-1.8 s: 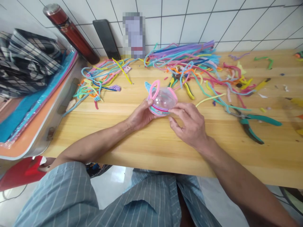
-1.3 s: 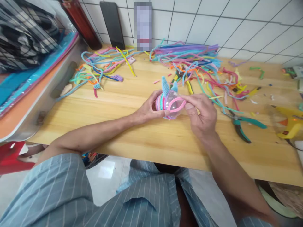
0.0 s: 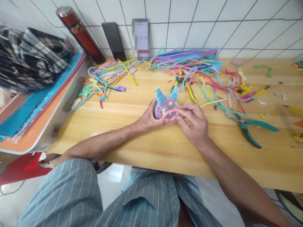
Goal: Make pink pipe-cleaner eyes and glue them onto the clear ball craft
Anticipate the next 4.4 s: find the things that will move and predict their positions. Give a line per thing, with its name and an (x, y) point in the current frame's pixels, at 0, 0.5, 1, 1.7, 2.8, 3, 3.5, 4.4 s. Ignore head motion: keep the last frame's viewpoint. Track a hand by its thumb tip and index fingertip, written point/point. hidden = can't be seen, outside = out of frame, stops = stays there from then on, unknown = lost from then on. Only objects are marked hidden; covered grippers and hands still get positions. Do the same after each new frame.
clear ball craft with blue ears and pink pipe-cleaner eyes: (167, 109) (166, 108) (165, 107) (165, 110) (161, 110) stops
left hand: (172, 123)/(166, 102) (170, 122)/(159, 96) (165, 120)/(167, 115) (160, 116)/(164, 110) (157, 118)/(158, 112) (157, 118)/(159, 112) (147, 114)/(151, 108) (143, 100)/(140, 110)
right hand: (176, 115)/(171, 109) (176, 115)/(171, 108) (171, 115)/(166, 109) (172, 115)/(169, 109) (164, 114)/(171, 104) (160, 113)/(171, 103) (162, 112)/(174, 103) (159, 112)/(172, 101)

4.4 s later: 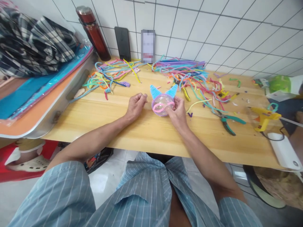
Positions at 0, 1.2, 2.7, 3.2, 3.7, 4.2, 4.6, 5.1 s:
clear ball craft with blue ears and pink pipe-cleaner eyes: (163, 105) (177, 94) (171, 94) (171, 96) (170, 97) (171, 98) (171, 98) (174, 99)
left hand: (148, 94)/(145, 103) (177, 98)/(170, 86) (170, 92)/(165, 87) (169, 94)/(167, 88) (169, 94)/(166, 90) (169, 96)/(165, 91) (170, 97)/(165, 91) (173, 95)/(171, 91)
right hand: (162, 104)/(172, 97) (188, 95)/(186, 87) (188, 94)/(184, 90) (185, 95)/(183, 93) (183, 98)/(182, 94) (183, 97)/(182, 93) (182, 96)/(181, 93) (174, 100)/(180, 90)

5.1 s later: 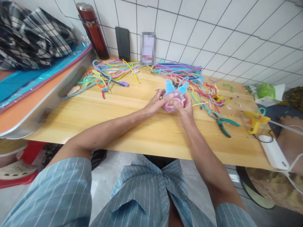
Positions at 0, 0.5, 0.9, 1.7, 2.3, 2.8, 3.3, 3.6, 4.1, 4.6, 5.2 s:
clear ball craft with blue ears and pink pipe-cleaner eyes: (174, 100) (178, 99) (178, 100) (178, 100) (178, 100) (178, 101) (177, 100) (177, 100) (177, 96) (174, 93) (167, 95)
left hand: (173, 95)/(171, 92) (174, 106)/(176, 88) (174, 108)/(175, 90) (175, 108)/(175, 91) (173, 109)/(176, 90) (172, 102)/(176, 92) (173, 107)/(175, 93) (173, 106)/(174, 93) (170, 97)/(169, 89) (169, 92)/(166, 88) (163, 89)/(163, 92)
right hand: (174, 101)/(179, 91) (183, 96)/(180, 96) (180, 99)/(181, 99) (179, 98)/(180, 99) (180, 98)/(181, 99) (179, 98)/(179, 98) (178, 99)/(180, 98) (177, 99)/(180, 97) (168, 104)/(183, 90) (174, 105)/(182, 87) (166, 107)/(171, 93)

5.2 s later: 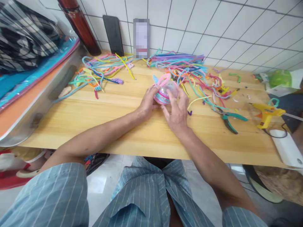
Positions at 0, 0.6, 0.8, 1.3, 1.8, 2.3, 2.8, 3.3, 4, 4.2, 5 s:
clear ball craft with blue ears and pink pipe-cleaner eyes: (164, 91) (165, 92) (165, 91) (166, 92) (165, 92) (166, 92) (165, 92) (166, 93) (169, 98) stops
left hand: (160, 84)/(161, 88) (162, 87)/(163, 87) (162, 87)/(164, 87) (162, 87)/(163, 87) (160, 85)/(161, 88) (164, 91)/(164, 88) (161, 88)/(162, 88) (167, 93)/(164, 86) (167, 104)/(162, 90) (167, 106)/(162, 91) (171, 101)/(162, 92)
right hand: (163, 104)/(168, 88) (165, 104)/(162, 93) (165, 103)/(161, 94) (166, 104)/(161, 95) (165, 104)/(162, 95) (168, 105)/(163, 96) (167, 105)/(163, 96) (170, 102)/(170, 91) (177, 98)/(176, 96) (180, 96)/(178, 93) (173, 101)/(178, 97)

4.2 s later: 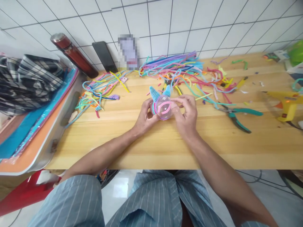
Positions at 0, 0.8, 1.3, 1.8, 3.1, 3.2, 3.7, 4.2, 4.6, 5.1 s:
left hand: (161, 115)/(155, 99) (163, 110)/(154, 102) (160, 108)/(152, 101) (160, 109)/(153, 99) (161, 110)/(154, 98) (161, 111)/(154, 97) (164, 112)/(155, 98) (164, 112)/(155, 98) (165, 111)/(157, 97) (168, 118)/(160, 98)
right hand: (171, 104)/(169, 101) (166, 110)/(170, 104) (163, 109)/(172, 99) (159, 112)/(170, 97) (161, 112)/(171, 93) (161, 112)/(171, 93) (161, 113)/(171, 93) (165, 110)/(169, 93) (164, 108)/(170, 94) (168, 105)/(172, 92)

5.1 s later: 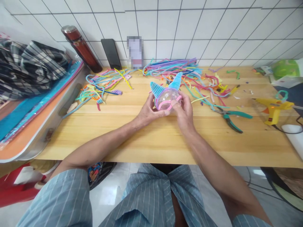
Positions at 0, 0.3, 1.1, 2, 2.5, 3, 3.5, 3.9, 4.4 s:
left hand: (171, 113)/(163, 95) (172, 112)/(162, 96) (167, 111)/(164, 91) (166, 111)/(163, 91) (163, 112)/(161, 93) (161, 107)/(162, 93) (164, 108)/(161, 94) stops
right hand: (171, 101)/(174, 91) (171, 101)/(172, 93) (174, 100)/(176, 90) (170, 101)/(175, 91) (168, 102)/(175, 91) (168, 102)/(175, 92) (168, 102)/(175, 92) (167, 103)/(174, 93) (165, 104)/(172, 93)

